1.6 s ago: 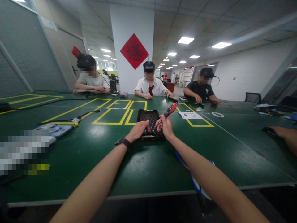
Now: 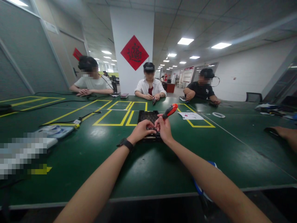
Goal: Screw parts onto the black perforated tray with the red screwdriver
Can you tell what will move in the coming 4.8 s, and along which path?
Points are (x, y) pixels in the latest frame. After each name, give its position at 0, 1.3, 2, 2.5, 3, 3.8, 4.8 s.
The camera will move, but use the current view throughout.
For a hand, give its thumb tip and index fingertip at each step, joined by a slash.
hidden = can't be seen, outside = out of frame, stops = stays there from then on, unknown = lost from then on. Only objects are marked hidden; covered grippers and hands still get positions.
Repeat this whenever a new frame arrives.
red and black screwdriver: (166, 115) (160, 113) stops

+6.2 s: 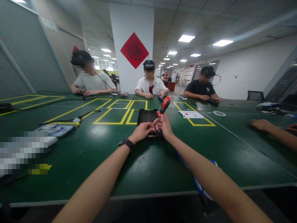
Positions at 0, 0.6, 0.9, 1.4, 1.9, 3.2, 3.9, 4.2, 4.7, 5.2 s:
red and black screwdriver: (161, 113) (160, 113) (160, 113) (161, 114) (162, 113) (163, 120) (169, 119) (168, 119) (171, 116) (169, 116)
left hand: (154, 130)/(153, 130) (155, 131)/(153, 130) (154, 130)/(155, 130) (154, 130)/(151, 129) (155, 129)/(153, 129) (137, 124)/(136, 123) (149, 126)/(149, 122) (151, 126)/(150, 124) (150, 128)/(151, 126) (148, 127)/(151, 124)
right hand: (162, 116)/(158, 113) (161, 117)/(157, 114) (161, 116)/(158, 113) (161, 117)/(158, 113) (162, 116)/(159, 112) (160, 121)/(161, 121) (171, 116)/(169, 119) (170, 116)/(168, 119) (168, 114)/(169, 115) (166, 115)/(169, 115)

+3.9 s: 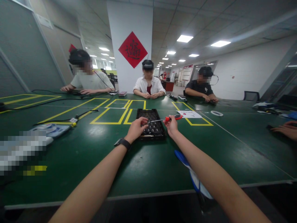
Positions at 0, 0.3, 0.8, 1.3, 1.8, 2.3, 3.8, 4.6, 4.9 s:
red and black screwdriver: (167, 119) (167, 119) (169, 116) (168, 116) (168, 115) (164, 116) (165, 115) (162, 115) (162, 114)
left hand: (147, 126)/(148, 121) (149, 125)/(149, 123) (148, 127)/(149, 126) (147, 127)/(150, 124) (147, 127)/(150, 125) (149, 128)/(150, 125) (153, 126)/(153, 134) (155, 130)/(153, 131) (156, 130)/(155, 129)
right hand: (170, 116)/(168, 118) (169, 116)/(167, 119) (167, 114)/(167, 115) (165, 114)/(167, 114) (165, 114)/(167, 114) (160, 117)/(159, 114) (163, 116)/(160, 117) (160, 118)/(159, 115) (160, 117)/(158, 113)

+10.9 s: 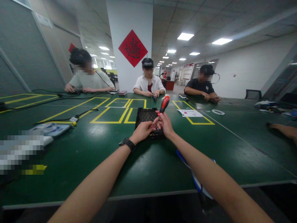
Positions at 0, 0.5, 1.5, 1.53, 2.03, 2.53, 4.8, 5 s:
red and black screwdriver: (161, 112) (160, 112) (160, 112) (160, 112) (159, 112) (160, 112) (133, 121) (134, 121)
black perforated tray: (150, 123) (150, 123) (150, 123) (150, 123) (150, 123) (150, 123) (182, 118) (211, 129)
left hand: (156, 129)/(154, 129) (156, 130)/(154, 129) (155, 129)/(155, 130) (156, 129)/(155, 130) (155, 129)/(155, 130) (156, 129)/(154, 130) (132, 125)/(130, 129) (134, 124)/(131, 128)
right hand: (162, 114)/(157, 112) (160, 115)/(158, 112) (162, 114)/(157, 112) (162, 114)/(157, 112) (161, 114)/(156, 112) (162, 114)/(157, 112) (196, 117)/(198, 118) (225, 129)/(226, 131)

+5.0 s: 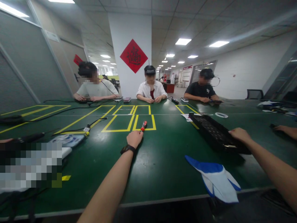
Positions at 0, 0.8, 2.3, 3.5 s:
black perforated tray: (216, 133) (223, 135) stops
right hand: (229, 133)/(230, 135) (237, 134)/(239, 135) (227, 140)/(228, 140) unknown

